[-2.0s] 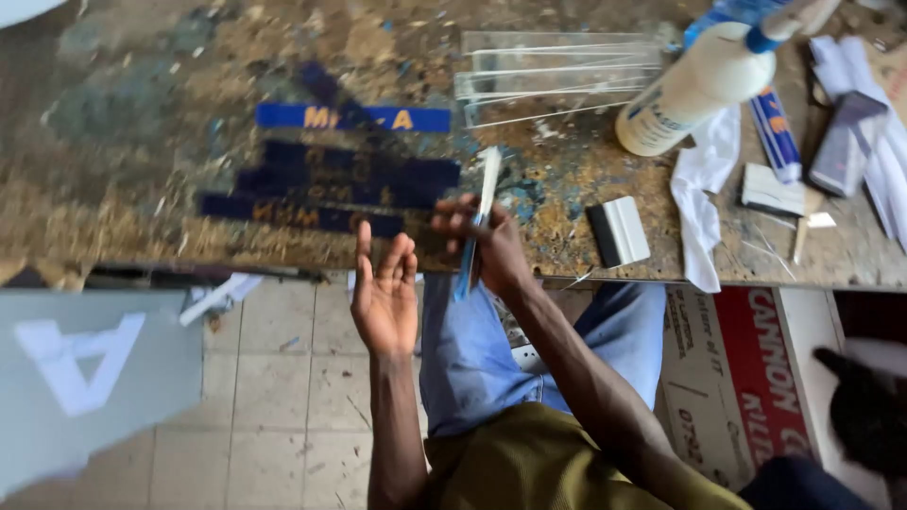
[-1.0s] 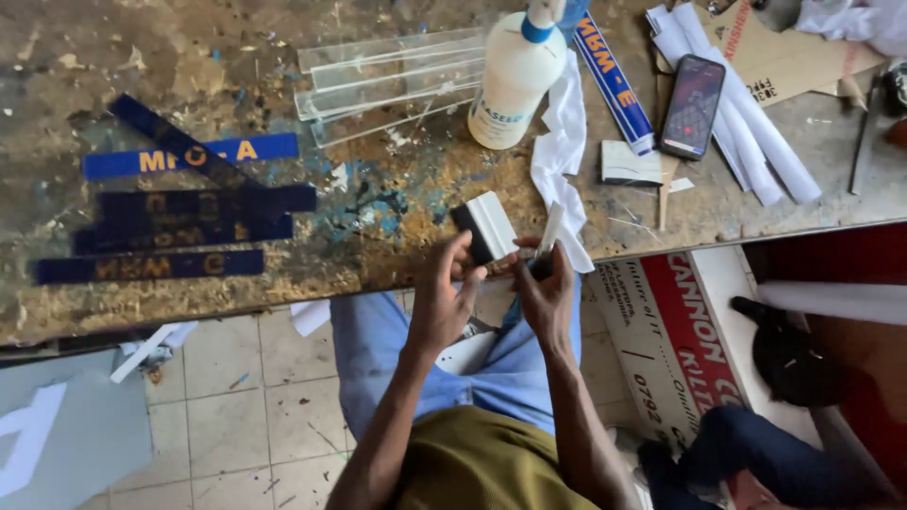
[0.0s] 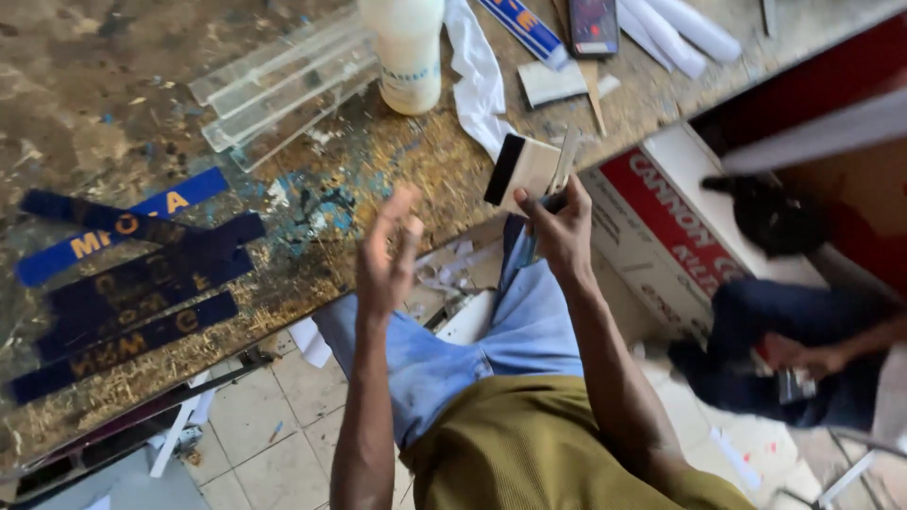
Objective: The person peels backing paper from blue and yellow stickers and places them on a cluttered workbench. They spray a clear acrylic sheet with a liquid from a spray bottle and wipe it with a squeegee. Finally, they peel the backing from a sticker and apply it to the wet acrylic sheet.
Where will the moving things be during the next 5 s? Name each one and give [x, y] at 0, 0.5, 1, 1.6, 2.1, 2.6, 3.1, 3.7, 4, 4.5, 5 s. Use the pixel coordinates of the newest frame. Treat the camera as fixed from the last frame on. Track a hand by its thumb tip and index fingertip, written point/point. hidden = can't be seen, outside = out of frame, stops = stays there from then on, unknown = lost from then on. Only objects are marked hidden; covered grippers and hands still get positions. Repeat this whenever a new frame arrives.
blue utility knife: [550, 198] [414, 237] [441, 285] [520, 242] [550, 225] [522, 132] [556, 124] stops
white squeegee with black edge: [522, 173] [316, 261] [334, 271] [357, 264] [390, 245] [370, 237] [376, 202] [496, 102] [488, 105] stops
bunch of white-backed sticker strips: [524, 24] [524, 24] [524, 24] [524, 24] [524, 24] [524, 24] [524, 24] [524, 24] [524, 24] [524, 24] outside
left hand: [419, 222]/[410, 190] [334, 239]/[303, 214] [348, 252]/[333, 229] [369, 246]/[360, 223] [408, 229]/[392, 207] [387, 227]/[374, 206] [406, 226]/[379, 194] [448, 140]/[423, 116] [483, 146]/[482, 112] [542, 62]/[508, 45] [539, 33]/[511, 35]
right hand: [515, 191]/[534, 188] [407, 271]/[398, 212] [428, 294]/[414, 281] [501, 221]/[499, 226] [529, 205]/[522, 204] [503, 142]/[527, 100] [370, 215]/[369, 159] [515, 129]/[524, 95] [516, 175]/[484, 109] [531, 69]/[552, 23] [548, 37]/[540, 29]

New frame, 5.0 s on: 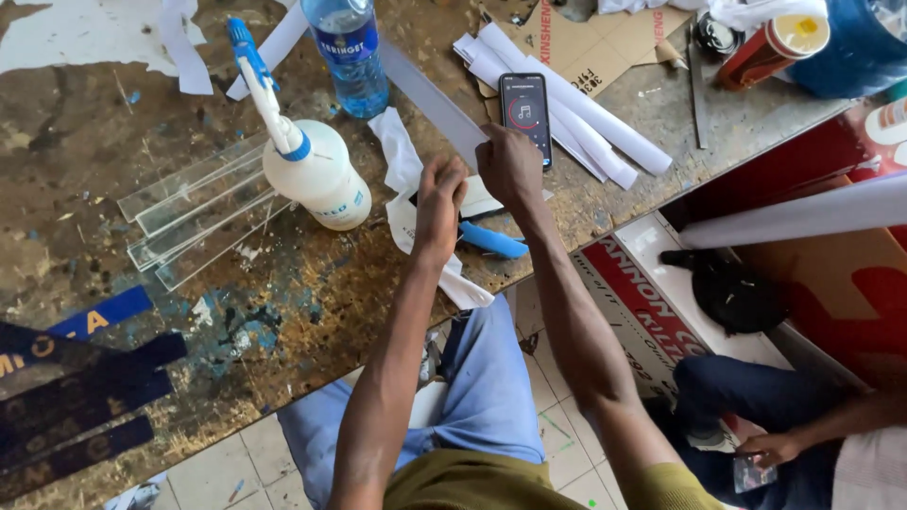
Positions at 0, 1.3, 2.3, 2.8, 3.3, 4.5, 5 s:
bunch of white-backed sticker strips: [437, 108] [305, 336] [237, 370] [248, 368] [247, 366] [280, 372] [250, 408]
left hand: [460, 165]/[442, 154] [358, 366]/[349, 362] [318, 375]/[314, 367] [311, 377]/[310, 374] [287, 376]/[289, 367] [326, 391]/[327, 379] [328, 398]/[320, 376]
right hand: [485, 148]/[479, 137] [358, 387]/[363, 366] [313, 393]/[334, 388] [315, 382]/[334, 378] [319, 383]/[329, 368] [328, 399]/[341, 396] [342, 385]/[349, 389]

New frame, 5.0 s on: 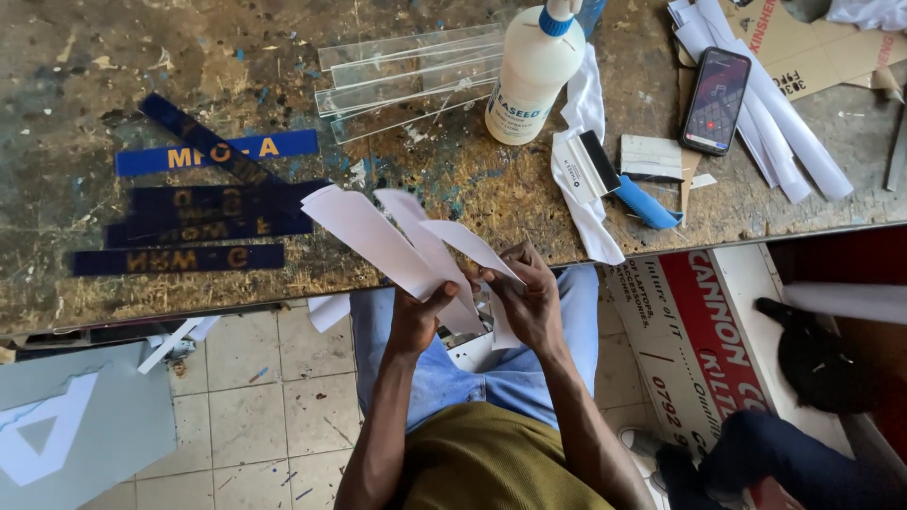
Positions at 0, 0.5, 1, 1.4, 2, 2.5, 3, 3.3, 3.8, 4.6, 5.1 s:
bunch of white-backed sticker strips: [414, 255] [404, 242] [418, 240] [424, 239] [480, 228] [487, 226] [501, 222] [499, 223] [492, 230] [496, 237] [509, 246]
left hand: [465, 281]/[461, 260] [458, 273]/[450, 247] [456, 276]/[450, 258] [456, 276]/[451, 260] [485, 279]/[486, 275] [482, 279]/[484, 287] [492, 291]/[496, 301] [491, 283]/[495, 293] [482, 270]/[485, 270] [493, 286]/[494, 295] [483, 296]/[497, 293]
right hand: [485, 273]/[485, 281] [479, 279]/[473, 269] [474, 280]/[477, 290] [465, 282]/[479, 293] [475, 277]/[491, 278] [473, 274]/[496, 256] [478, 264]/[499, 247] [480, 261]/[498, 246] [496, 255]/[510, 243] [488, 266]/[499, 253] [478, 279]/[497, 260]

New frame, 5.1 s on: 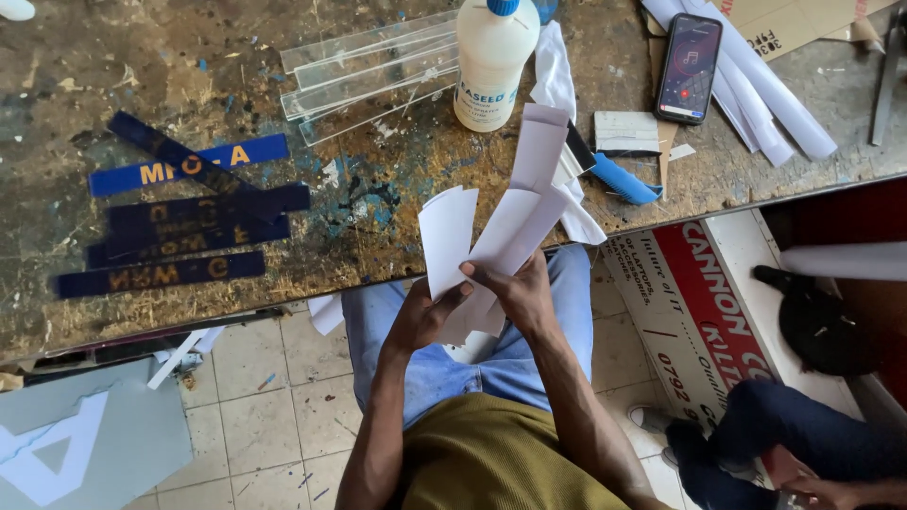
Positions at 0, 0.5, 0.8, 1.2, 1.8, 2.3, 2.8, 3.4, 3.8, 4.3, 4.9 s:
bunch of white-backed sticker strips: [489, 234] [479, 232] [502, 231] [509, 223] [534, 199] [609, 150] [619, 72] [609, 69] stops
blue MFG-B sticker: hidden hidden hidden hidden hidden [520, 144] [488, 166] [442, 242] [401, 197] [408, 192] [400, 190]
pile of blue lettered nameplates: [187, 217] [187, 217] [187, 217] [187, 217] [187, 217] [187, 217] [187, 217] [187, 217] [187, 217] [181, 216] [150, 227]
left hand: [465, 286]/[480, 282] [469, 275]/[478, 283] [491, 277]/[504, 286] [491, 235]/[479, 269] [541, 236]/[500, 275] [516, 152]/[524, 169] [497, 180]/[535, 193] [458, 224]/[480, 198] [392, 266]/[393, 217] [307, 214]/[301, 191] [290, 171]/[250, 154]
right hand: [458, 270]/[476, 249] [465, 261]/[481, 252] [475, 264]/[482, 265] [531, 222]/[537, 224] [521, 207]/[527, 211] [586, 140]/[596, 153] [613, 39]/[620, 47] [474, 272]/[471, 231] [467, 258]/[470, 249] [410, 227]/[416, 217] [404, 224]/[405, 222]

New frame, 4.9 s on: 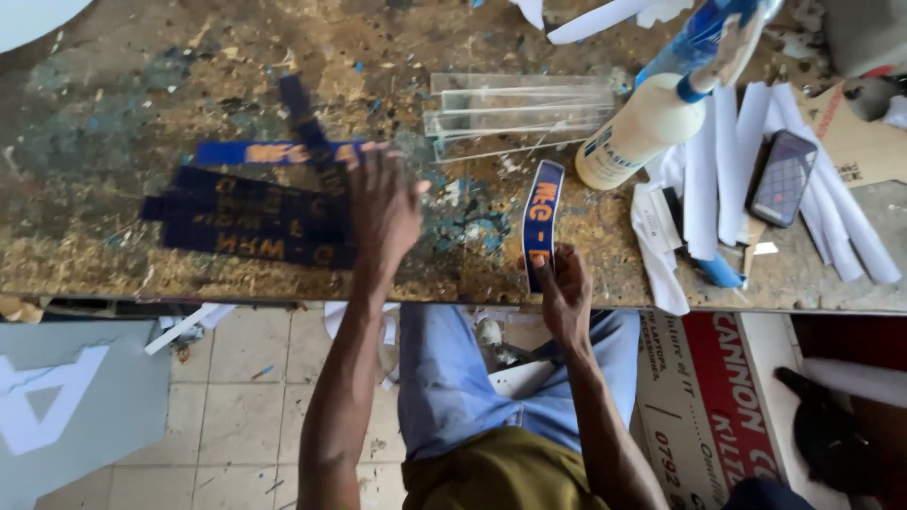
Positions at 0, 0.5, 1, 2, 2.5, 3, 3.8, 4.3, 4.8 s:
blue MFG-B sticker: [541, 224] [518, 268] [476, 178] [453, 131] [453, 161] [503, 129] [449, 178] [431, 125] [482, 155]
pile of blue lettered nameplates: [272, 198] [254, 203] stops
left hand: [428, 181]/[397, 157] [528, 259]/[531, 246] [479, 168]/[458, 150] [478, 127]/[442, 115] [475, 166]/[442, 151] [527, 140]/[492, 131] [411, 154]/[391, 144] [422, 103]/[419, 105] [403, 127]/[396, 131]
right hand: [538, 255]/[536, 253] [532, 297]/[528, 289] [650, 168]/[697, 159] [536, 171]/[530, 170] [528, 172]/[523, 170] [584, 176]/[572, 173] [584, 202]/[575, 180] [505, 142]/[514, 94] [562, 195]/[557, 160]

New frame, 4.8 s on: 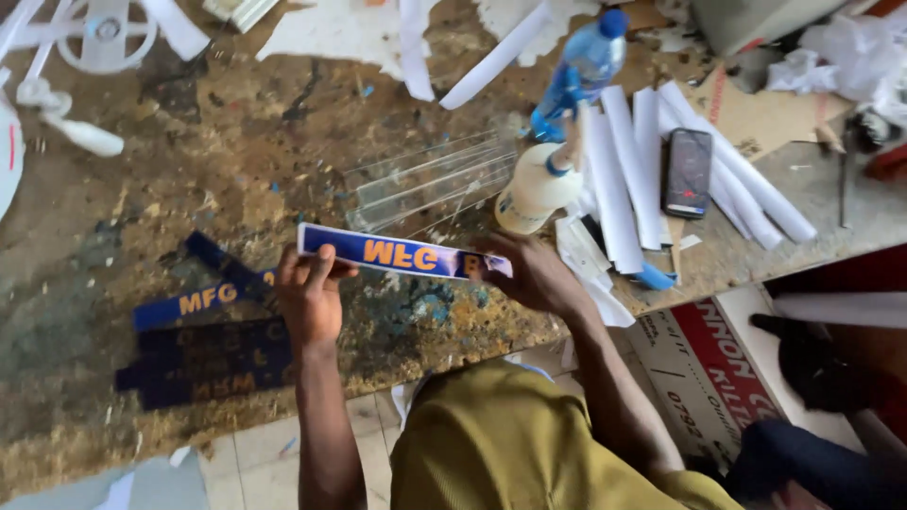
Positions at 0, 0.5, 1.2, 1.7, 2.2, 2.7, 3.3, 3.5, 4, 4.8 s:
blue MFG-B sticker: [404, 255] [367, 190] [243, 176] stops
white spray bottle: [540, 186] [534, 186] [535, 234] [540, 263] [549, 269] [548, 269] [554, 270] [570, 273] [601, 295] [600, 327]
clear acrylic strip: [439, 207] [439, 207] [439, 207] [429, 211] [434, 208] [430, 213] [415, 237] [412, 242] [394, 250] [397, 252]
stack of clear acrylic strips: [428, 174] [428, 174] [428, 174] [428, 174] [418, 153] stops
left hand: [327, 249]/[323, 252] [329, 202]/[315, 196] [292, 218]/[223, 215] [439, 238]/[428, 204] [442, 203]/[412, 166] [470, 240]/[448, 193] [442, 276]/[451, 245] [430, 273]/[431, 237] [398, 282]/[411, 252] [451, 289]/[447, 274]
right hand: [481, 276]/[468, 248] [515, 163]/[557, 89] [550, 184]/[535, 162] [562, 229]/[551, 193] [568, 240]/[556, 203] [571, 237]/[557, 202] [608, 235]/[589, 195] [633, 237]/[610, 193] [683, 269]/[647, 219] [625, 312]/[599, 259]

